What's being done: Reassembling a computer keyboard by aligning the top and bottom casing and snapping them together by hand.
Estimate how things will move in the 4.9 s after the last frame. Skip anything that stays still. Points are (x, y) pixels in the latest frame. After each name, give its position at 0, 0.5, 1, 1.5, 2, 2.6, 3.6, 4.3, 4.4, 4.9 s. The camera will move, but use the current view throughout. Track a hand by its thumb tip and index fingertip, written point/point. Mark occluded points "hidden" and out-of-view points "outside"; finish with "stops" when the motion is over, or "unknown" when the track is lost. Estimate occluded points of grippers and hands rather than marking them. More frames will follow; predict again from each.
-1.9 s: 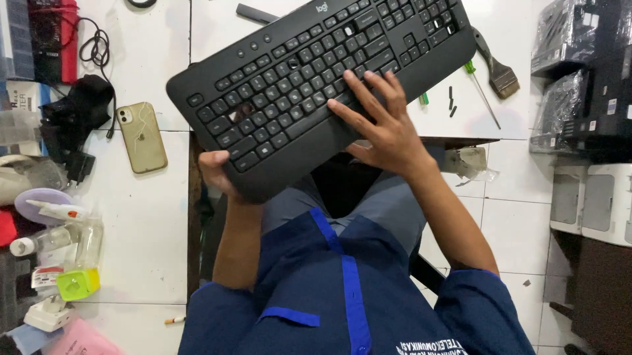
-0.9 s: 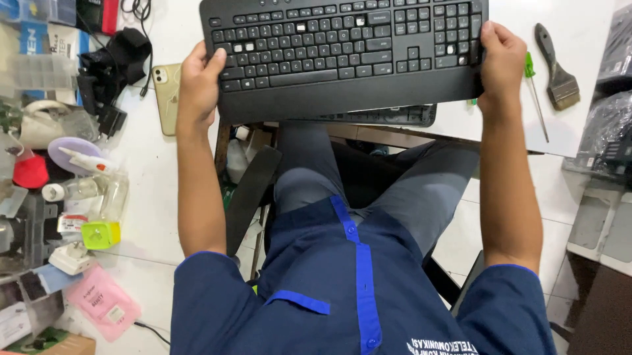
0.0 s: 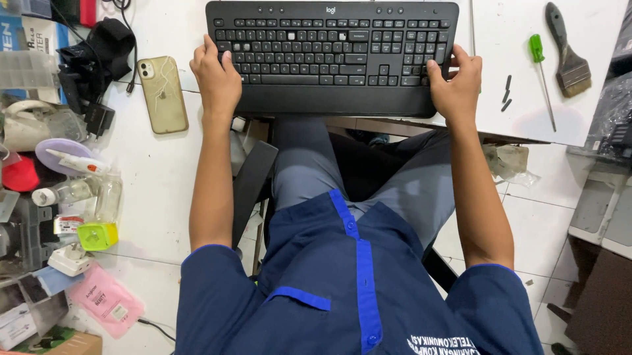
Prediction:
right hand: (432, 60)/(451, 43) (426, 66)/(442, 50) (427, 65)/(448, 46) (424, 74)/(444, 44) stops

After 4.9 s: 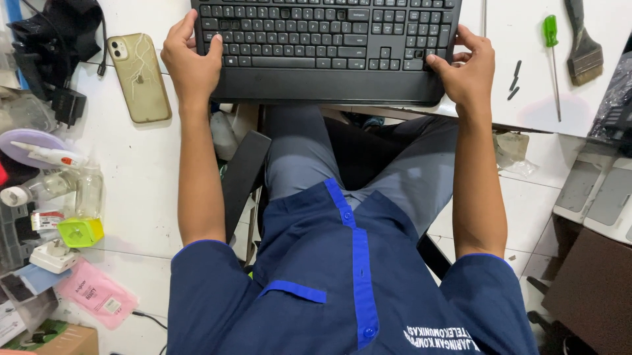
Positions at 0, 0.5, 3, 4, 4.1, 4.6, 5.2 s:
black keyboard top casing with keys: (326, 38) (326, 38) (346, 0) (325, 34) (324, 34) (326, 37) (329, 38)
left hand: (215, 35)/(193, 9) (216, 34)/(195, 7) outside (218, 15)/outside (220, 16)/outside (220, 22)/(188, 4) (222, 26)/(189, 4)
right hand: (429, 57)/(451, 21) (430, 56)/(455, 21) outside (433, 37)/(458, 17) (431, 39)/(458, 18) (422, 50)/(452, 27) (430, 49)/(461, 23)

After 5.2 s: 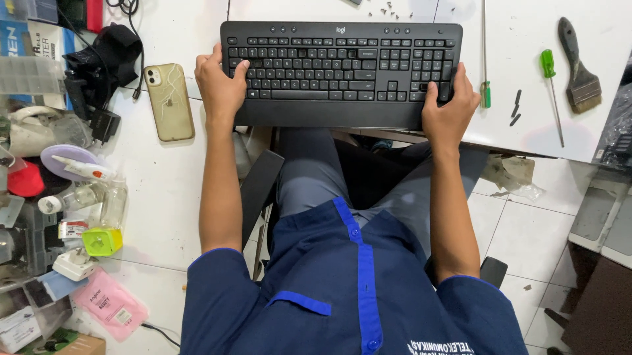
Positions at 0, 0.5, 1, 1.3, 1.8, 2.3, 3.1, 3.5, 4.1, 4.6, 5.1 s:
left hand: (244, 62)/(216, 43) (242, 61)/(219, 43) (242, 58)/(220, 39) (240, 57)/(219, 38) (241, 56)/(218, 37) (242, 58)/(220, 39) (240, 61)/(218, 42) (246, 87)/(217, 66) (249, 119)/(222, 100) (256, 123)/(224, 102) (261, 121)/(229, 108)
right hand: (434, 85)/(463, 63) (434, 84)/(458, 67) (434, 84)/(457, 67) (435, 81)/(458, 63) (435, 82)/(457, 64) (434, 83)/(456, 66) (433, 86)/(458, 63) (430, 103)/(457, 77) (427, 120)/(455, 102) (424, 126)/(452, 105) (423, 126)/(451, 105)

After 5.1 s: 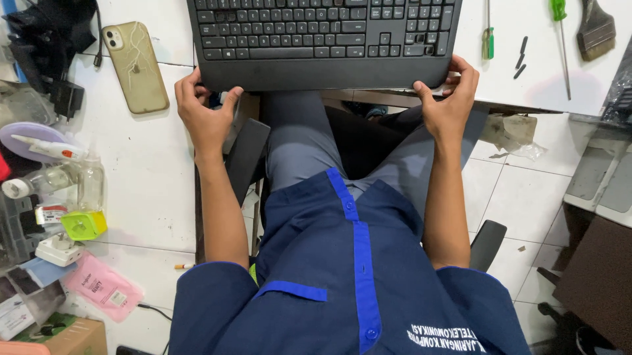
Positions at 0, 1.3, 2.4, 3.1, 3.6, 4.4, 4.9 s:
left hand: (240, 87)/(203, 72) (202, 35)/(191, 23) (206, 38)/(194, 26) (201, 32)/(196, 25) stops
right hand: (418, 83)/(449, 58) (447, 30)/(457, 17) (448, 32)/(458, 18) (451, 30)/(455, 26) (456, 17)/(453, 22) (458, 16)/(457, 17) (454, 20)/(456, 21)

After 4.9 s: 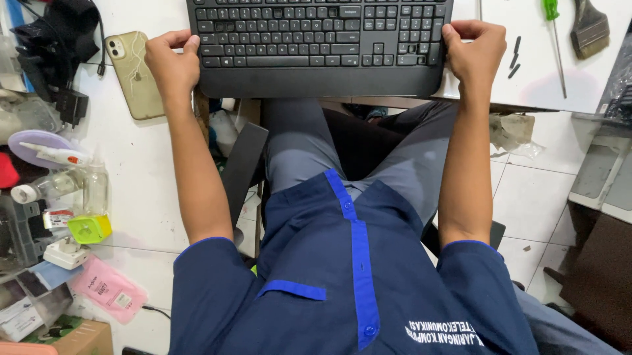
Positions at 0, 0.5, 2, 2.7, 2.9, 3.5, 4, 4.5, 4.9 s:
left hand: (196, 38)/(191, 32) (196, 36)/(191, 32) (194, 1)/outside (195, 2)/outside (194, 1)/outside outside outside stops
right hand: (447, 26)/(449, 27) (446, 28)/(447, 28) outside outside outside outside outside outside outside

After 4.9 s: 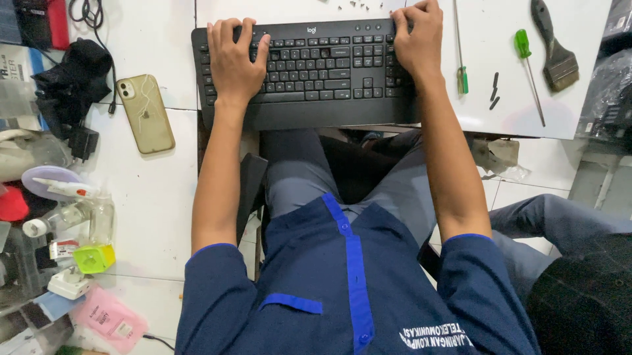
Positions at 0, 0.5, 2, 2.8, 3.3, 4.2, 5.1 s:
left hand: (267, 36)/(255, 26) (266, 35)/(255, 25) (265, 34)/(253, 25) (265, 33)/(252, 22) (266, 34)/(256, 23) (203, 61)/(201, 51) (196, 58)/(211, 53)
right hand: (396, 12)/(395, 14) (424, 20)/(423, 20) (426, 73)/(428, 71) (426, 83)/(421, 88) (439, 43)/(426, 68) (440, 43)/(435, 77) (448, 46)/(441, 74)

